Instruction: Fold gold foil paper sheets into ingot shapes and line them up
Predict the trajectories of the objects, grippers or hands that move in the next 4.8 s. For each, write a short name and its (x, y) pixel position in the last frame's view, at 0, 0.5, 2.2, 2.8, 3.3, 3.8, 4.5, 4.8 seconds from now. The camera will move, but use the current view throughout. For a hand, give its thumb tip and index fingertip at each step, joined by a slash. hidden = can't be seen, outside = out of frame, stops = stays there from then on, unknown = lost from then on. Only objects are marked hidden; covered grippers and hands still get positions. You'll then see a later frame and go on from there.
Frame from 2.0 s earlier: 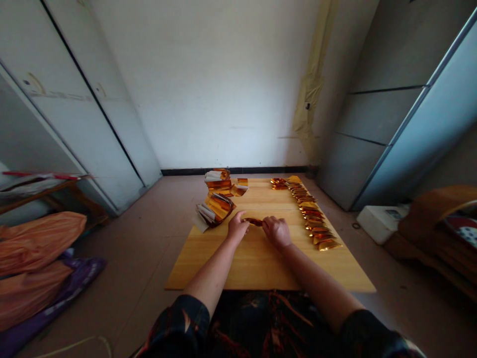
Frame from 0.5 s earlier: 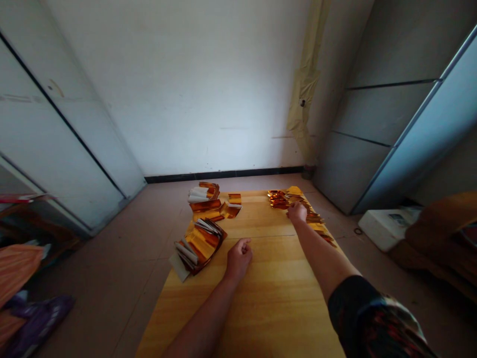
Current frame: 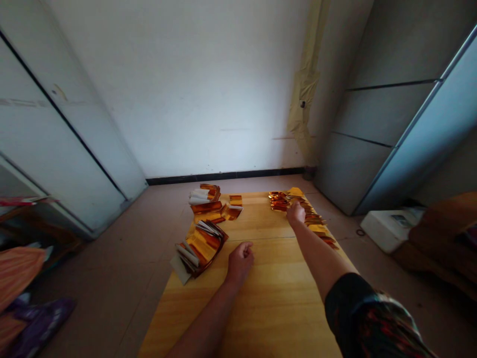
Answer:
gold foil sheet with white back: hidden hidden hidden (187, 245) (189, 241) (183, 236) (252, 256) (253, 269)
left hand: (252, 255)/(253, 245) (251, 255)/(253, 246) (209, 251)/(210, 254) (202, 243)/(202, 245) (204, 242)/(203, 250) (190, 236)/(193, 240) (239, 263)/(238, 263) (246, 268)/(245, 256)
right hand: (290, 209)/(290, 207) (274, 214)/(276, 216) (256, 255)/(258, 255) (257, 256)/(258, 255) (257, 255)/(258, 255) (257, 256)/(258, 255) (265, 252)/(255, 248) (263, 262)/(262, 249)

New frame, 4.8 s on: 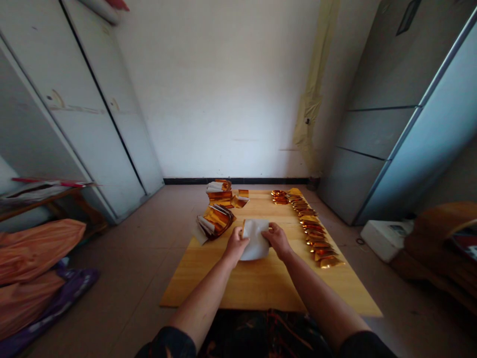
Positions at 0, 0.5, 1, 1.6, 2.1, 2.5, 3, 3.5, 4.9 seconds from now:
gold foil sheet with white back: (255, 240) (261, 250) (258, 243) (256, 241) (253, 243) (252, 244) (251, 242) (252, 243) (255, 239)
left hand: (249, 238)/(248, 230) (244, 261)/(258, 248) (253, 256)/(256, 258) (245, 247)/(244, 250) (242, 249)/(247, 241) (248, 252)/(251, 252) (250, 253)/(254, 241) (250, 252)/(253, 246) (250, 253)/(255, 249)
right hand: (263, 233)/(262, 226) (269, 242)/(267, 242) (274, 248)/(267, 242) (264, 239)/(262, 240) (258, 236)/(260, 237) (258, 234)/(261, 236) (258, 234)/(259, 235) (257, 234)/(259, 233) (265, 245)/(263, 228)

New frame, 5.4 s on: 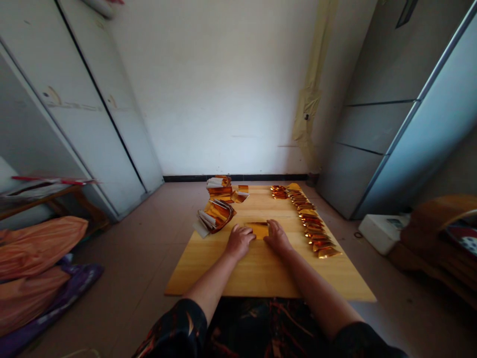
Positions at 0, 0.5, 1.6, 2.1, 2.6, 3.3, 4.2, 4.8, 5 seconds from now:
left hand: (251, 237)/(257, 239) (250, 236)/(253, 240) (247, 238)/(251, 233) (248, 238)/(252, 233) (247, 236)/(252, 235) (247, 229)/(247, 224) (248, 230)/(248, 227) (251, 232)/(249, 233) (253, 234)/(249, 233)
right hand: (267, 237)/(265, 221) (271, 232)/(266, 221) (261, 240)/(257, 239) (260, 238)/(258, 238) (260, 235)/(261, 239) (264, 230)/(264, 225) (265, 231)/(265, 227) (262, 232)/(266, 231) (259, 233)/(266, 230)

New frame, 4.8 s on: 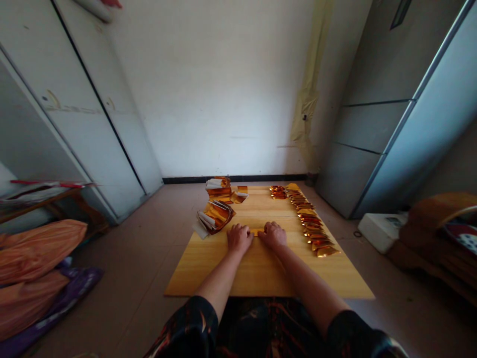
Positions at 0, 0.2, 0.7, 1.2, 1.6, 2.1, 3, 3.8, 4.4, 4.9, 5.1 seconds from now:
right hand: (261, 232)/(266, 231) (258, 234)/(266, 230) (269, 234)/(266, 232) (270, 231)/(267, 232) (267, 231)/(266, 229) (268, 233)/(267, 230) (271, 233)/(267, 233) (272, 236)/(265, 227) (276, 236)/(270, 235) (270, 235)/(267, 232) (269, 235)/(266, 236)

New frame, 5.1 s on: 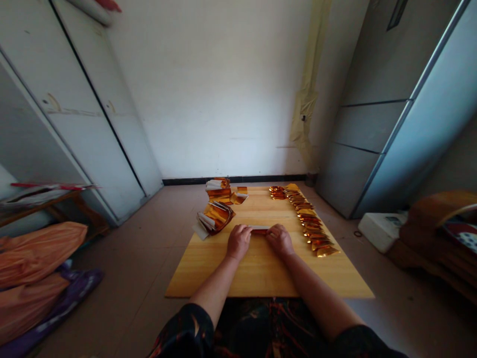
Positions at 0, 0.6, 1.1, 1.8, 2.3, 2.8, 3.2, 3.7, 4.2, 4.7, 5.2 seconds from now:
left hand: (248, 233)/(254, 230) (248, 237)/(253, 237) (250, 237)/(254, 230) (249, 234)/(252, 230) (251, 235)/(254, 236) (255, 237)/(255, 240) (251, 242)/(255, 242) (251, 242)/(254, 244) (253, 237)/(254, 239) (254, 236)/(256, 234) (253, 240)/(256, 240)
right hand: (269, 235)/(266, 236) (269, 237)/(266, 238) (270, 234)/(269, 237) (271, 233)/(273, 234) (269, 235)/(273, 231) (268, 230)/(266, 231) (259, 236)/(265, 229) (271, 235)/(269, 233) (271, 230)/(268, 231) (271, 233)/(268, 233) (271, 236)/(270, 237)

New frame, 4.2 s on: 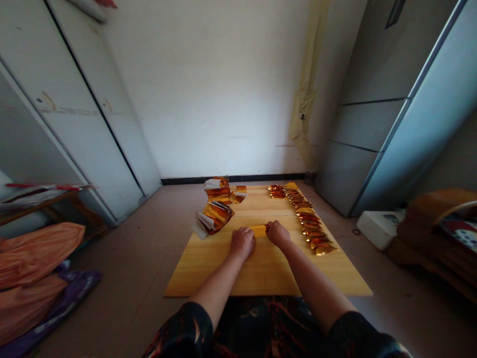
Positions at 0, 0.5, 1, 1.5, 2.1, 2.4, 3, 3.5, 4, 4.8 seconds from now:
gold foil sheet with white back: (258, 231) (259, 232) (260, 233) (259, 232) (260, 233) (260, 235) (260, 236) (260, 235) (259, 239) (263, 239)
right hand: (270, 229)/(267, 230) (270, 232)/(267, 231) (270, 235)/(269, 236) (267, 234)/(267, 226) (272, 235)/(267, 235) (272, 240)/(269, 242) (270, 233)/(269, 235) (268, 229)/(263, 224) (263, 238)/(261, 237) (271, 239)/(271, 241)

